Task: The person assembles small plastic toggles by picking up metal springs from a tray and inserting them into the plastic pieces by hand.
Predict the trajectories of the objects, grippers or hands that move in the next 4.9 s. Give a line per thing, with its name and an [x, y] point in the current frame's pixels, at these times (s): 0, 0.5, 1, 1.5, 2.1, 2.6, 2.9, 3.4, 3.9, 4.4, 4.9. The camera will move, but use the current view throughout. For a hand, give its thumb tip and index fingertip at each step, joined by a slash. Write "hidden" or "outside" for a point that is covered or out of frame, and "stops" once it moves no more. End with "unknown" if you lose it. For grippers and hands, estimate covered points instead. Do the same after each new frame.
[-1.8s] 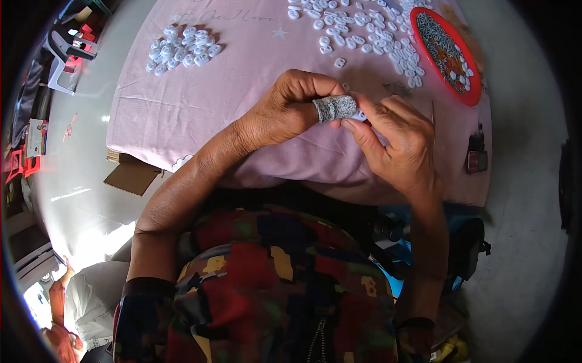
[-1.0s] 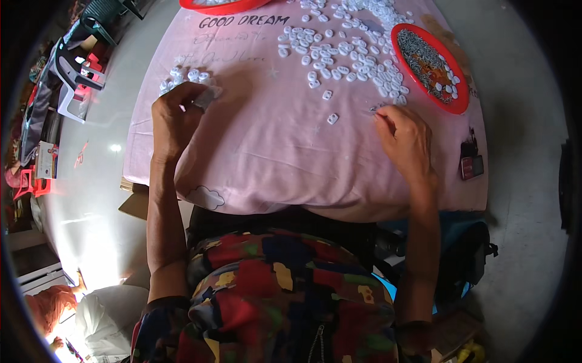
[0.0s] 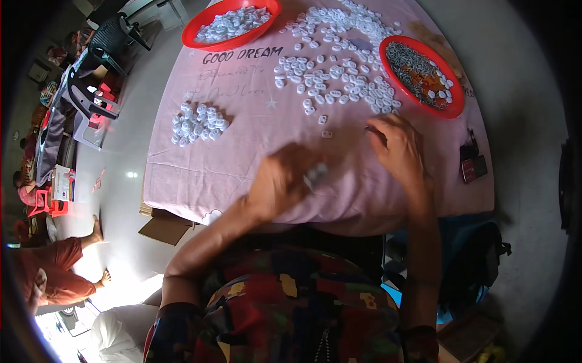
left hand: [315, 185]/[331, 163] [310, 131]/[313, 119] [304, 122]/[305, 111] [302, 127]/[304, 117] [309, 127]/[310, 119] [313, 129]/[313, 120] [314, 144]/[319, 131] [318, 177]/[328, 168] [309, 168]/[318, 158] [338, 227]/[358, 214] [320, 249]/[325, 241]
right hand: [379, 130]/[377, 123] [383, 119]/[381, 112] [375, 122]/[372, 115] [387, 129]/[387, 120] [371, 144]/[368, 131] [374, 155]/[371, 138] [354, 166]/[352, 149] [412, 286]/[413, 285] [376, 156]/[374, 138] [380, 168]/[382, 147] [375, 194]/[384, 156]

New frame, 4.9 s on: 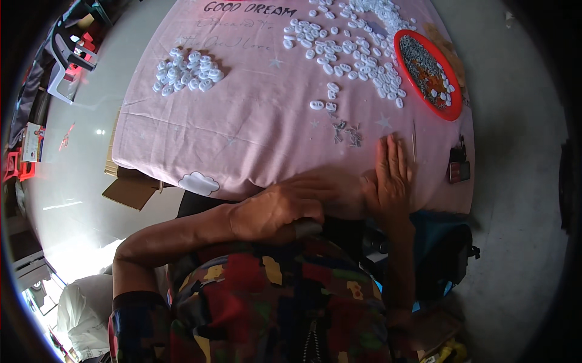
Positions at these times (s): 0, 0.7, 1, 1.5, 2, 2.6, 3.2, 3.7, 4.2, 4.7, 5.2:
small white toggle insert: hidden hidden hidden hidden [321, 118] [322, 111] [323, 102] [329, 117] [332, 121] [333, 124] hidden
small metal spring: hidden hidden hidden hidden hidden hidden [350, 117] [344, 122] [337, 120] [336, 122] hidden
left hand: [310, 227]/[317, 220] [247, 200]/[244, 191] [239, 195]/[237, 186] [285, 144]/[290, 136] [312, 124]/[325, 112] [312, 114]/[323, 103] [311, 103]/[320, 97] [315, 117]/[327, 110] [318, 123]/[332, 114] [318, 125]/[331, 117] [318, 125]/[329, 120]
right hand: [368, 178]/[383, 141] [329, 156]/[335, 124] [339, 130]/[340, 112] [342, 121]/[344, 114] [349, 120]/[351, 114] [353, 122]/[353, 113] [355, 120]/[355, 114] [351, 124]/[351, 116] [344, 124]/[344, 116] [343, 125]/[340, 117] [338, 128]/[334, 120]

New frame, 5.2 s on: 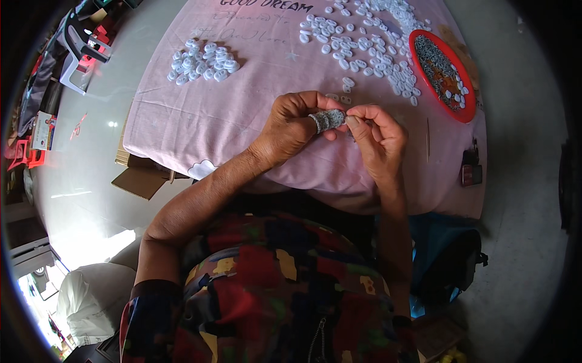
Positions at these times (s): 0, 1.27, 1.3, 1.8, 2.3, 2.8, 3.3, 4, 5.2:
white oval toggle shell: [332, 97] [332, 97] [332, 97] [332, 97] [333, 94] [327, 117] [327, 117] [345, 118] [344, 122]
small metal spring: hidden hidden hidden [315, 93] [320, 98] [299, 86] [307, 119] [327, 113] [334, 121]
left hand: [332, 117]/[344, 111] [332, 118]/[343, 112] [333, 118]/[342, 112] [298, 96]/[307, 87] [303, 98]/[311, 93] [284, 94]/[292, 87] [293, 122]/[296, 115] [312, 116]/[320, 110] [316, 125]/[324, 119]
right hand: [352, 120]/[349, 112] [350, 119]/[349, 118] [350, 119]/[349, 119] [356, 105]/[353, 93] [346, 99]/[340, 88] [303, 150]/[297, 136] [370, 128]/[368, 115] [352, 120]/[342, 113] [351, 125]/[347, 108]

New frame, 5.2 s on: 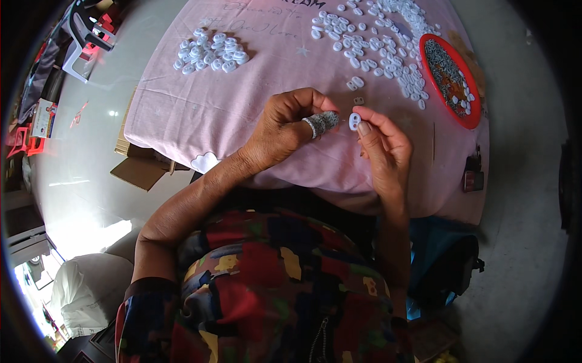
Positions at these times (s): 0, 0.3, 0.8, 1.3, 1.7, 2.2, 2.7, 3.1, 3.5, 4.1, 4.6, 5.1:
white oval toggle shell: [355, 122] [351, 121] [349, 122] [344, 118] [347, 117] [347, 109] [341, 108] [341, 108] [341, 108] [341, 108] [348, 114] [344, 119]
small white toggle insert: hidden hidden [340, 121] [339, 119] [339, 117] [323, 108] [329, 117] [331, 118] [328, 118] [317, 104] [329, 115] [335, 119]
small metal spring: [344, 120] [343, 120] hidden hidden hidden [329, 106] [336, 116] [337, 118] [331, 111] [322, 102] [335, 115] [338, 120]
left hand: [326, 123]/[334, 117] [326, 124]/[337, 117] [320, 127]/[340, 119] [327, 122]/[336, 114] [318, 121]/[339, 110] [308, 112]/[319, 103] [314, 116]/[326, 109] [318, 120]/[330, 112] [317, 119]/[328, 112] [303, 103]/[312, 98] [318, 117]/[324, 109] [321, 124]/[327, 115]
right hand: [361, 125]/[357, 108] [356, 125]/[353, 106] [356, 126]/[354, 110] [350, 124]/[346, 108] [356, 121]/[352, 105] [356, 114]/[353, 101] [349, 116]/[348, 108] [344, 117]/[346, 115] [337, 117]/[339, 115] [366, 104]/[367, 100] [350, 119]/[352, 108] [351, 121]/[347, 112]

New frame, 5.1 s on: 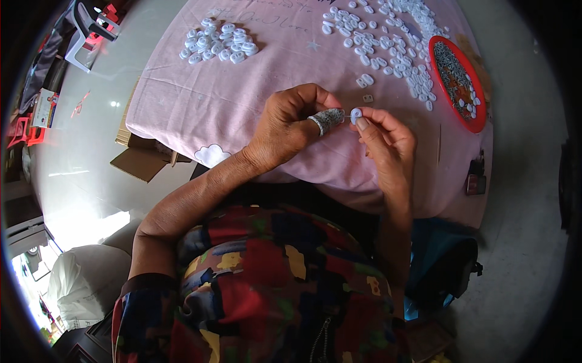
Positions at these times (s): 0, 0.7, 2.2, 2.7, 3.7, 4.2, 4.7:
white oval toggle shell: [356, 116] [350, 115] [360, 117] [359, 123] [358, 135] [358, 135] [354, 137]
left hand: [330, 119]/[336, 111] [334, 118]/[339, 112] [338, 115]/[348, 114] [341, 118]/[352, 118] [330, 134]/[350, 135] [337, 130]/[345, 132] [325, 137]/[340, 134]
right hand: [361, 118]/[356, 109] [355, 121]/[353, 107] [354, 130]/[363, 104] [353, 130]/[363, 105] [353, 141]/[362, 117] [348, 140]/[357, 114] [341, 143]/[359, 130]

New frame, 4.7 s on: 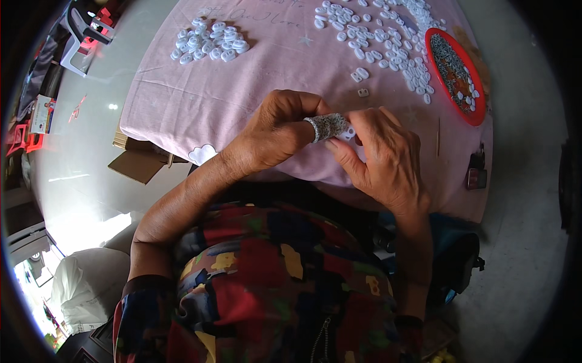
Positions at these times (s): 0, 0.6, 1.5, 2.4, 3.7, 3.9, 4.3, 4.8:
small white toggle insert: [363, 93] [363, 93] [363, 93] [363, 93] [349, 92] [347, 92] [343, 103] [347, 108]
left hand: [319, 134]/[335, 131] [323, 138]/[333, 140] [328, 124]/[336, 128] [247, 50]/[244, 44] [350, 100]/[352, 89] [346, 102]/[347, 89] [331, 110]/[344, 98] [330, 112]/[345, 104]
right hand: [336, 139]/[354, 125] [334, 146]/[354, 141] [350, 138]/[356, 112] [384, 106]/[386, 92] [372, 108]/[373, 100] [375, 105]/[377, 98] [375, 105]/[378, 101] [380, 105]/[379, 97]

